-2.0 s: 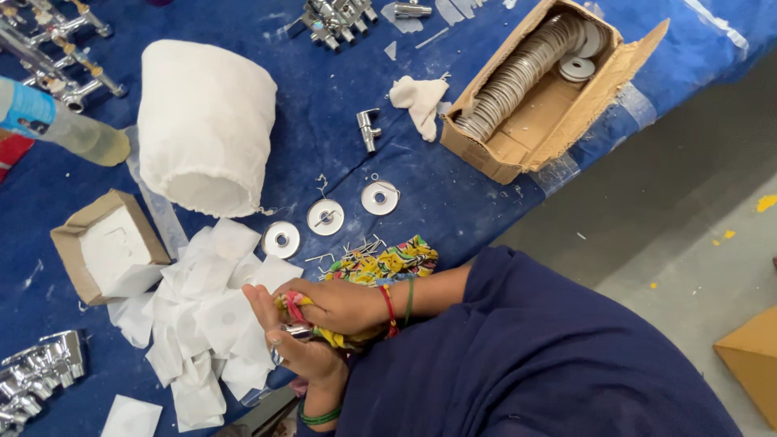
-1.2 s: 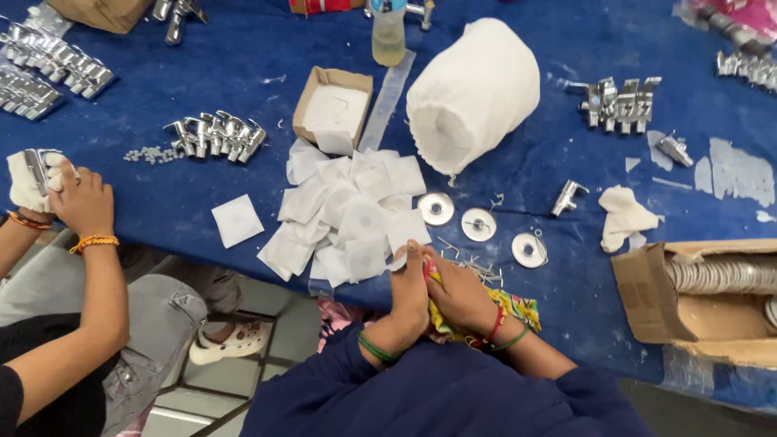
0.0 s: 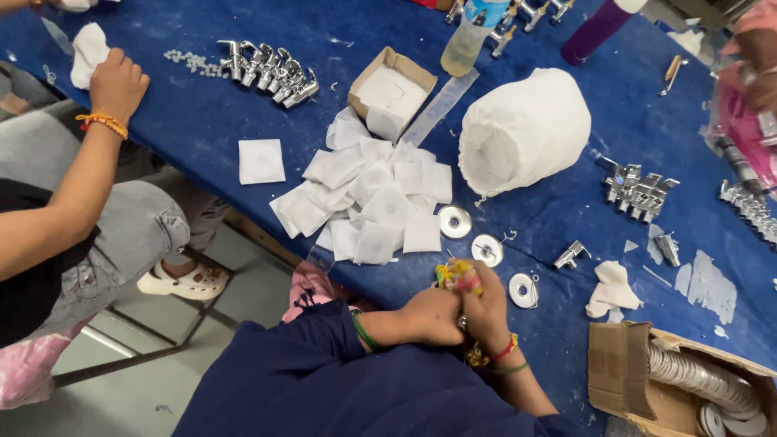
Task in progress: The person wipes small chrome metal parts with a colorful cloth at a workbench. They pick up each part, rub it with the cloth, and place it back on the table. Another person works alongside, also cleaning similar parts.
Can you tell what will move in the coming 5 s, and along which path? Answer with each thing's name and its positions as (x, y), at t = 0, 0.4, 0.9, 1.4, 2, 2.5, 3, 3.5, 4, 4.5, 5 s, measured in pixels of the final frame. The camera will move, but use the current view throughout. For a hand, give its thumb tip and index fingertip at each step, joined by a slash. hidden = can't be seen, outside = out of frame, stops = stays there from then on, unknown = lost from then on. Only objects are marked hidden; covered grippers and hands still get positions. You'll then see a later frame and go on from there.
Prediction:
colorful yellow patterned cloth: (461, 282) (461, 278) (472, 277) (465, 291) (458, 292) (458, 288) (463, 285) (524, 327) (523, 313) (539, 310) (522, 309)
chrome angle valve: (463, 322) (460, 325) (484, 318) (350, 177) (340, 108) (315, 86) (324, 105) stops
left hand: (457, 333)/(457, 324) (453, 327)/(460, 316) (483, 349)/(458, 335) (334, 171)/(346, 164) (332, 121)/(330, 113) (307, 111)/(318, 97) (353, 142)/(347, 124) (461, 290)/(472, 283) (463, 289)/(473, 279) (467, 286)/(472, 280) (452, 242)/(488, 259)
right hand: (465, 279)/(455, 264) (464, 270)/(459, 257) (479, 257)/(472, 248) (485, 252)/(477, 245) (477, 254)/(471, 249) (477, 256)/(471, 251) (487, 257)/(494, 239) (604, 331)/(606, 325) (578, 252)/(615, 249) (550, 266)/(566, 255) (462, 280)/(467, 260)

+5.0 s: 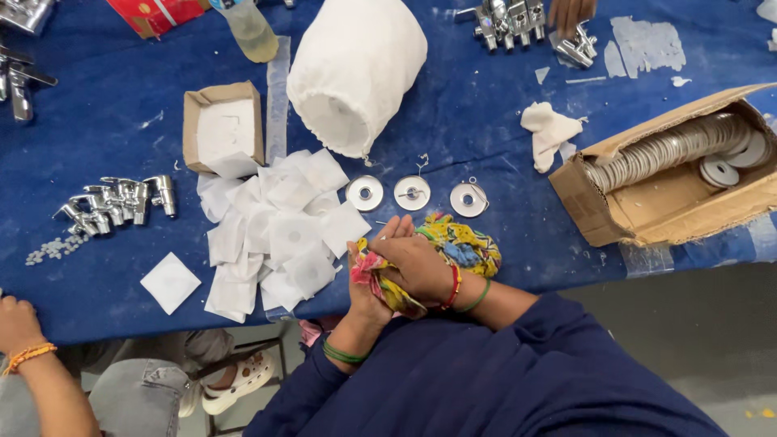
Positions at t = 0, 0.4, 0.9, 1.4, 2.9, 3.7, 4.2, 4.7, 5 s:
colorful yellow patterned cloth: (447, 249) (446, 247) (453, 254) (454, 250) (439, 252) (431, 263) (423, 282) (424, 256) (426, 255)
chrome angle valve: hidden (378, 271) hidden hidden (354, 249) (345, 245) (368, 260) (367, 249) (357, 236)
left hand: (347, 240)/(397, 218) (344, 253)/(384, 221) (324, 248)/(363, 218) (350, 240)/(369, 223) (325, 264)/(342, 222) (310, 265)/(329, 220) (334, 272)/(354, 217) (337, 265)/(334, 214) (310, 252)/(325, 208)
right hand: (376, 269)/(369, 247) (399, 235)/(388, 219) (365, 276)/(355, 240) (374, 235)/(378, 210) (358, 267)/(360, 245) (360, 269)/(343, 243) (379, 244)/(368, 254) (364, 241)/(362, 242) (365, 247)/(364, 249)

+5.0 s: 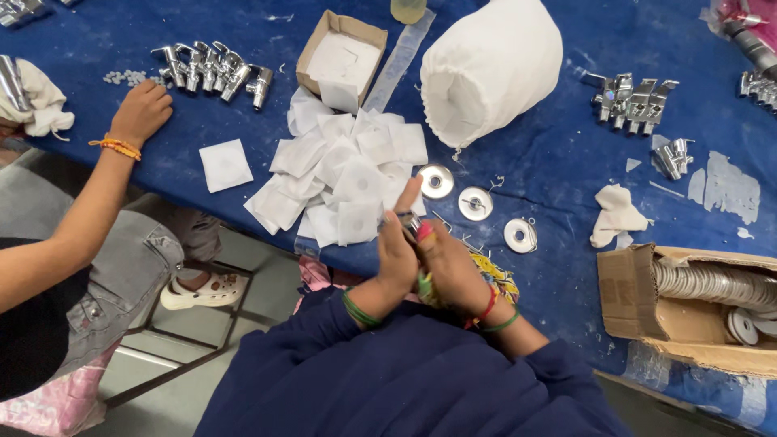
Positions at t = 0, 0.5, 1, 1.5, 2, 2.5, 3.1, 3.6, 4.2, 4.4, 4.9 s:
colorful yellow patterned cloth: (476, 274) (440, 285) (465, 242) (474, 256) (461, 243) stops
chrome angle valve: (407, 225) (435, 225) hidden hidden hidden (372, 208) (263, 78) (256, 70) (271, 67) stops
left hand: (388, 212)/(415, 184) (418, 213)/(448, 210) (468, 274)/(474, 243) (470, 287)/(476, 267) (455, 292)/(461, 276) (339, 171)/(382, 198) (275, 82)/(265, 70) (272, 79)/(248, 67) (287, 75)/(264, 60) (293, 82)/(268, 65) (284, 71)/(263, 65)
right hand: (429, 236)/(420, 238) (447, 233)/(423, 239) (458, 250)/(445, 235) (429, 276)/(412, 258) (428, 257)/(413, 248) (456, 211)/(452, 217) (456, 212)/(454, 219) stops

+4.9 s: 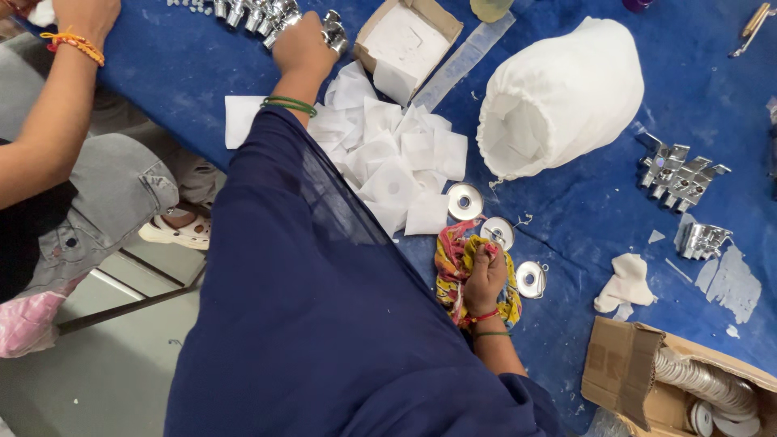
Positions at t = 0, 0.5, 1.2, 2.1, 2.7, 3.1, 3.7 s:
colorful yellow patterned cloth: (469, 274) (468, 270) (506, 311) (598, 279) stops
chrome angle valve: (325, 36) (292, 17) (291, 41) stops
small bunch of chrome valves: (701, 239) (701, 239) (701, 239) (701, 239) (688, 248) (661, 246) (567, 233)
left hand: (337, 44)/(315, 31) (298, 23)/(283, 24) (437, 288)/(444, 277) (438, 294)/(443, 290) (424, 285)/(426, 281) (433, 292)/(436, 288) (435, 298)/(438, 295)
right hand: (481, 247)/(475, 255) (485, 247)/(477, 249) (579, 301)/(559, 292) (649, 217)/(671, 233) (651, 241)/(679, 245) (636, 241)/(659, 250) (572, 244)/(610, 237)

